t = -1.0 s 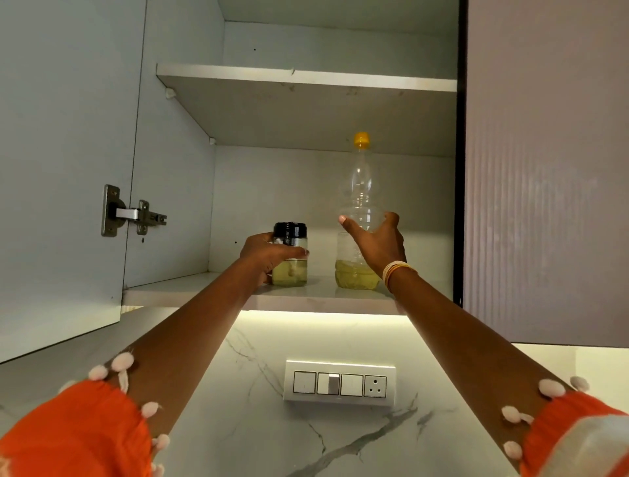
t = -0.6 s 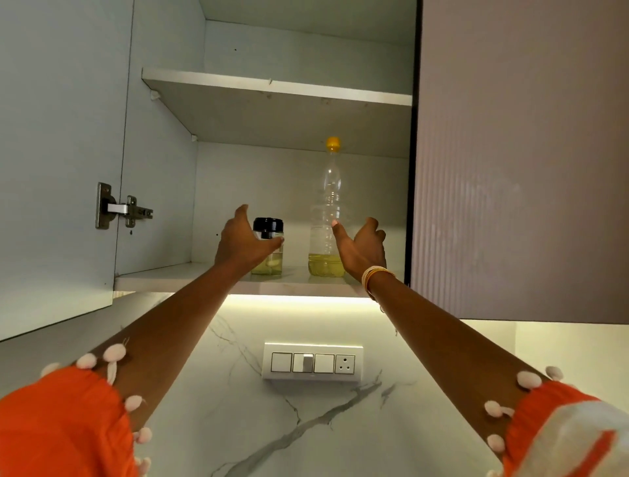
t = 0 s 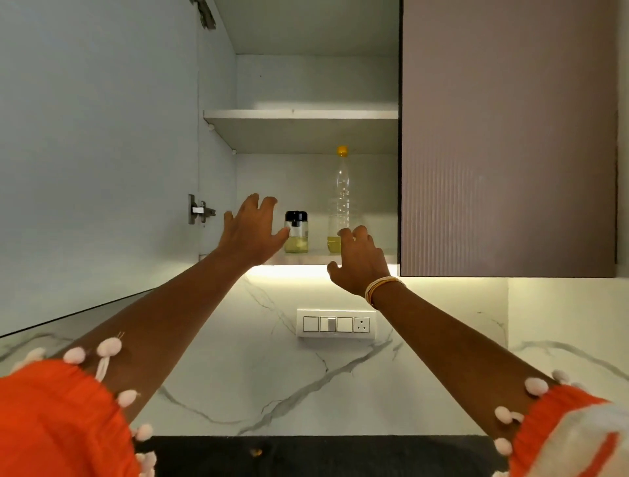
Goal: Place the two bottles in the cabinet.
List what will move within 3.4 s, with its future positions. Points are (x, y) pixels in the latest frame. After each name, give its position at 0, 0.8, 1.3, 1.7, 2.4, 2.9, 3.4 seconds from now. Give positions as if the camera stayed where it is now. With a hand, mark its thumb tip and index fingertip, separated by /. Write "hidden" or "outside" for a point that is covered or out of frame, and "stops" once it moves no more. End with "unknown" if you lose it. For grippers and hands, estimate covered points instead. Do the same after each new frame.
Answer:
brown ribbed cabinet door: (98, 148) (98, 148) (164, 66) (211, 75) (288, 116) (291, 138) (279, 148)
left hand: (286, 225)/(271, 196) outside/(40, 96) outside outside (352, 204)/(385, 132) (367, 228)/(380, 178) (364, 227)/(368, 192)
right hand: (329, 264)/(341, 238) outside/(60, 218) outside outside (367, 251)/(364, 239) (403, 252)/(408, 274) (387, 246)/(403, 237)

